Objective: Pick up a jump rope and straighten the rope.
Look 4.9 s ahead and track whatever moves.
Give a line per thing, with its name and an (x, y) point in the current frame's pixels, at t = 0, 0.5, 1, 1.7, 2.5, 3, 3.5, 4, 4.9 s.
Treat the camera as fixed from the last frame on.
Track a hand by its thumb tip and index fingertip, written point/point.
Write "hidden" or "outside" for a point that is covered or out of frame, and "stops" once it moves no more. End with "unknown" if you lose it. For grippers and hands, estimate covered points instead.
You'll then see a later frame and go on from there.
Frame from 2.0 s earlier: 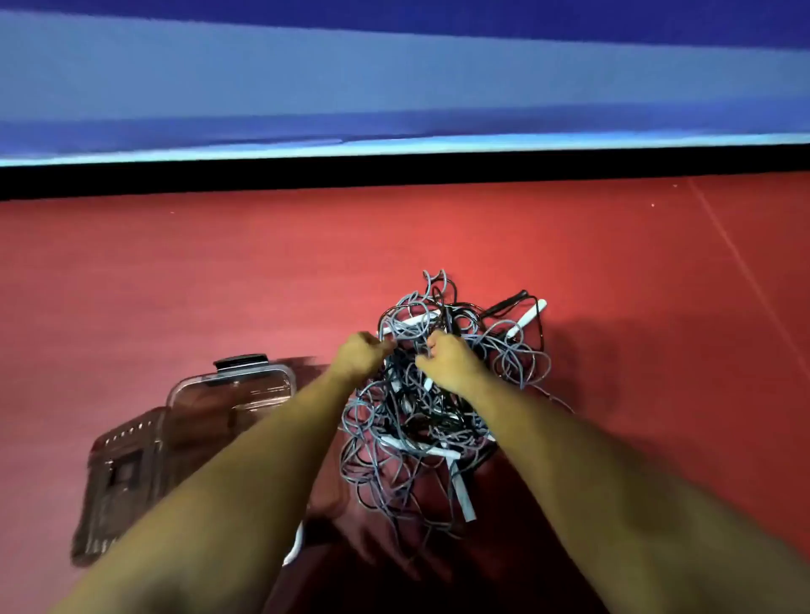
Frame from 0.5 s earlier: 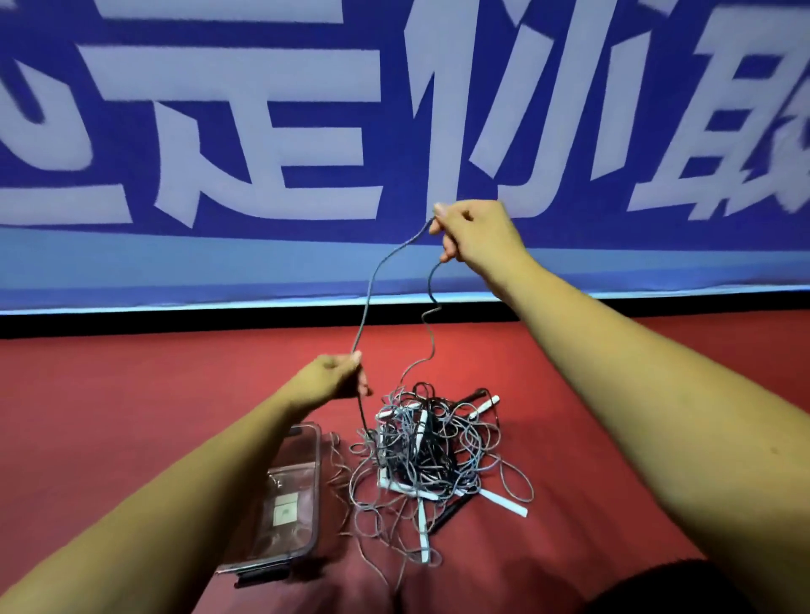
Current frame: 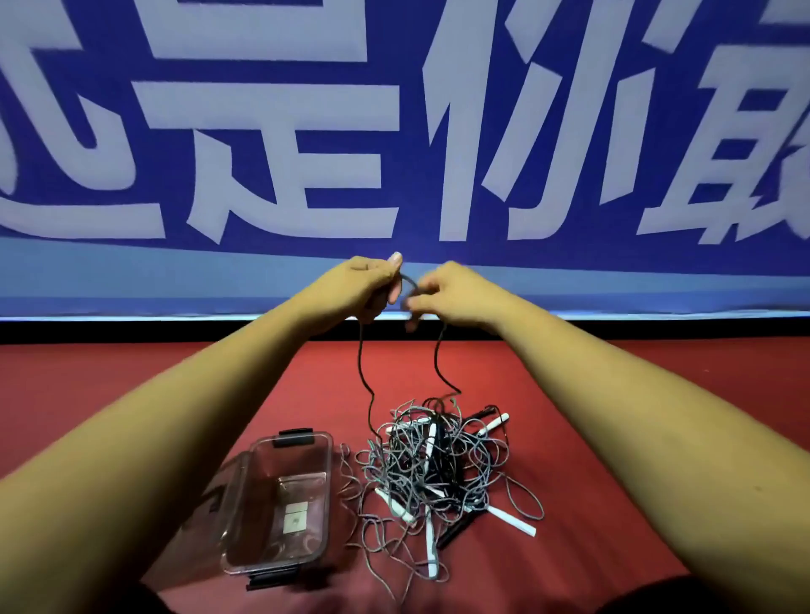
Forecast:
gray jump rope with white handles: (380, 304) (371, 335) (370, 388) (374, 402) (377, 396) (362, 414) (330, 345) (373, 391) (370, 370)
left hand: (405, 248)/(390, 300) (356, 363)/(348, 392) (373, 404)/(369, 416) (405, 410)/(394, 427) (376, 408)/(364, 423) (368, 438)/(363, 438) (323, 330)/(322, 338) (385, 392)/(379, 406) (388, 378)/(383, 381)
right hand: (409, 306)/(404, 307) (463, 300)/(461, 300) (403, 358)/(402, 368) (389, 384)/(378, 386) (437, 382)/(436, 369) (461, 347)/(459, 358) (429, 413)/(423, 425) (409, 404)/(401, 419) (388, 401)/(390, 418)

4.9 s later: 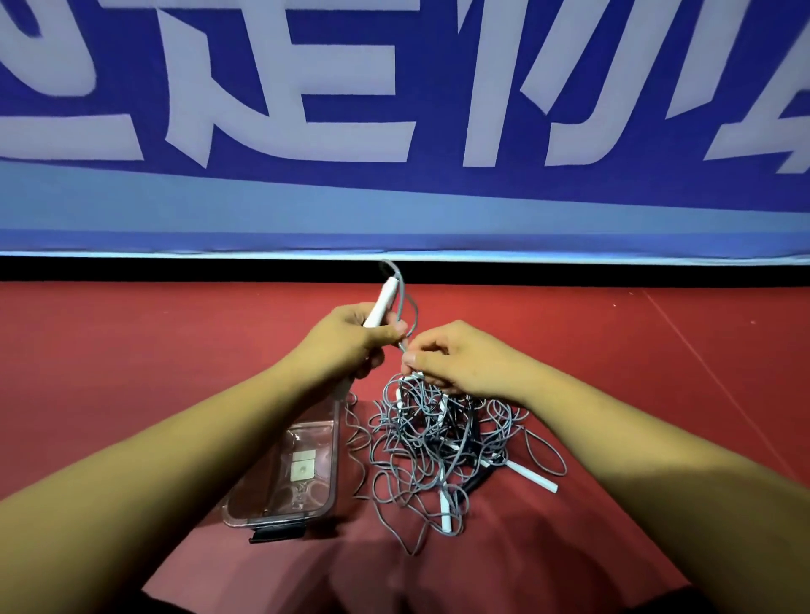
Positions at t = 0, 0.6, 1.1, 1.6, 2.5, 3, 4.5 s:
gray jump rope with white handles: (382, 317) (342, 326) (303, 304) (377, 316) (371, 310) (317, 308) (312, 318)
left hand: (404, 327)/(399, 331) (357, 333)/(363, 340) (306, 278)/(302, 285) (401, 328)/(402, 340) (395, 316)/(385, 327) (329, 304)/(335, 298) (313, 301)/(318, 301)
right hand: (405, 356)/(407, 377) (419, 362)/(425, 383) (462, 373)/(471, 390) (413, 326)/(412, 346) (415, 334)/(414, 352) (420, 330)/(412, 347) (466, 353)/(461, 370)

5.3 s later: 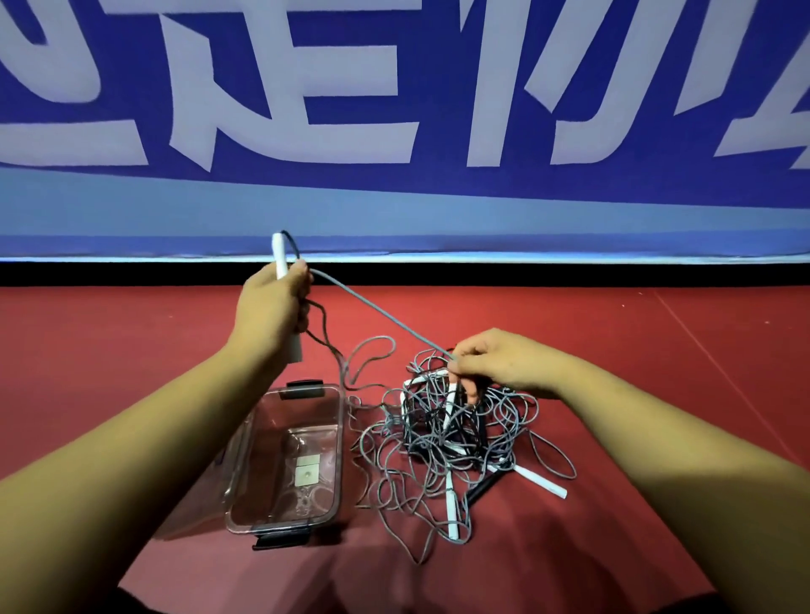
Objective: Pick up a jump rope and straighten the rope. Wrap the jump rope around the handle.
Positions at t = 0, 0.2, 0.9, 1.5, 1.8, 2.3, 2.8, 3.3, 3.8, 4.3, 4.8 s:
gray jump rope with white handles: (304, 304) (306, 307) (316, 291) (359, 298) (307, 306) (395, 322) (266, 331) (341, 416) (342, 402) (348, 380) (363, 368)
left hand: (302, 267)/(302, 281) (304, 284)/(314, 280) (326, 249)/(327, 271) (390, 284)/(370, 306) (328, 266)/(310, 286) (413, 306)/(405, 343) (276, 300)/(274, 307) (393, 382)/(406, 397) (379, 377)/(395, 381) (381, 372)/(390, 381) (378, 386)/(405, 382)
right hand: (450, 366)/(454, 383) (428, 346)/(427, 365) (457, 337)/(452, 356) (449, 335)/(438, 350) (439, 326)/(436, 346) (414, 320)/(406, 345) (482, 368)/(480, 388) (454, 276)/(454, 280) (394, 308)/(388, 377) (410, 322)/(397, 322) (406, 320)/(427, 336)

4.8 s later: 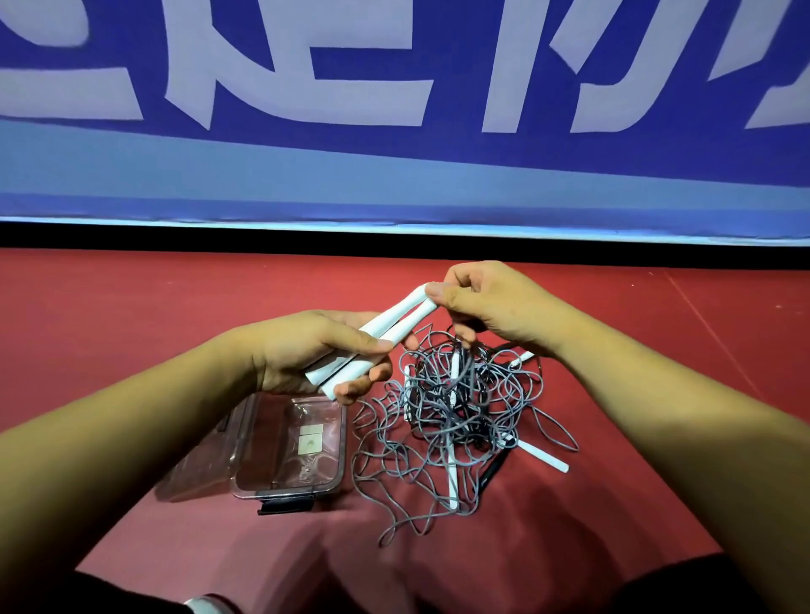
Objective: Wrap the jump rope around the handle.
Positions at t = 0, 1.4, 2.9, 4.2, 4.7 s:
gray jump rope with white handles: (377, 338) (314, 262) (354, 294) (248, 259) (232, 293)
left hand: (394, 356)/(421, 353) (317, 234)/(354, 235) (381, 304)/(367, 317) (269, 284)/(259, 270) (247, 319)/(241, 302)
right hand: (423, 289)/(444, 306) (359, 344)/(349, 366) (456, 298)/(519, 305) (404, 374)/(407, 378) (411, 315)/(396, 341)

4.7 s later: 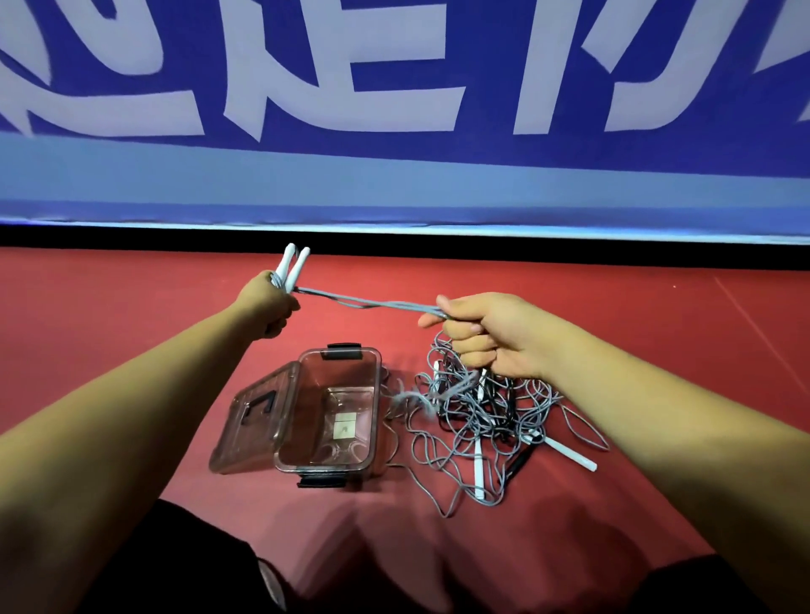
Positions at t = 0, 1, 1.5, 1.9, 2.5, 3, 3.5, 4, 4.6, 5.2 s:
gray jump rope with white handles: (281, 284) (433, 366) (345, 259) (352, 299) (435, 373) (418, 282) (373, 283) (402, 352) (436, 327) (387, 272)
left hand: (291, 309)/(287, 294) (439, 403)/(425, 394) (362, 280)/(351, 263) (350, 316)/(347, 303) (444, 392)/(430, 383) (420, 294)/(437, 278) (392, 304)/(374, 288) (399, 375)/(397, 358) (436, 345)/(433, 351) (405, 283)/(393, 274)
right hand: (436, 304)/(422, 327) (516, 285)/(511, 302) (445, 339)/(443, 360) (413, 344)/(429, 353) (478, 285)/(492, 290) (469, 327)/(474, 347) (431, 325)/(444, 344) (429, 311)/(430, 317) (465, 322)/(455, 320) (432, 313)/(437, 313)

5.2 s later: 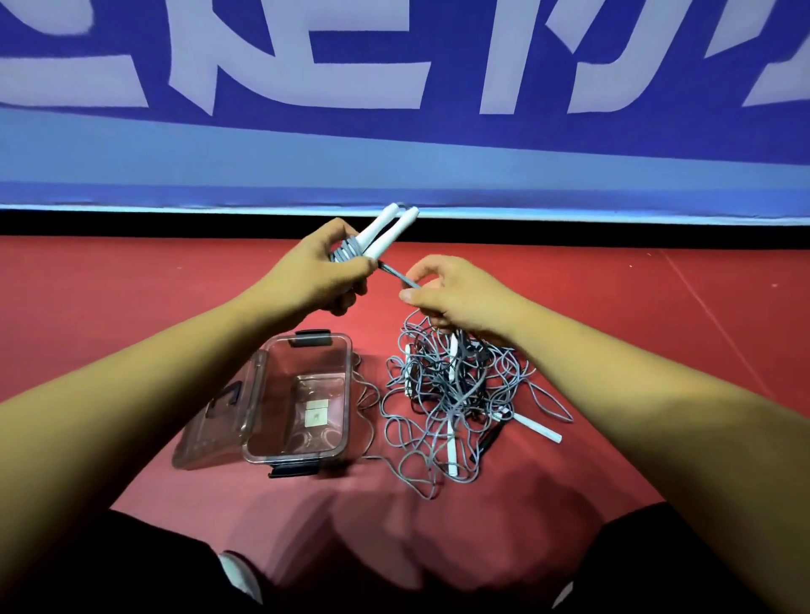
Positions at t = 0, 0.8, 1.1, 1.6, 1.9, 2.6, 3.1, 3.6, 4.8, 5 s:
gray jump rope with white handles: (354, 252) (387, 342) (394, 290) (355, 266) (360, 306) (392, 316) (358, 255) (364, 303) (359, 245) (351, 253)
left hand: (374, 264)/(361, 255) (402, 366)/(370, 353) (411, 310)/(417, 284) (371, 284)/(354, 267) (358, 326)/(362, 309) (409, 337)/(404, 334) (373, 264)/(374, 259) (370, 319)/(369, 305) (379, 244)/(382, 242) (375, 263)/(363, 252)
right hand: (403, 294)/(408, 293) (404, 299)/(416, 292) (434, 293)/(425, 303) (409, 311)/(417, 311) (415, 297)/(419, 305) (427, 295)/(421, 297) (404, 299)/(413, 307) (402, 321)/(405, 304) (416, 277)/(419, 292) (410, 294)/(409, 291)

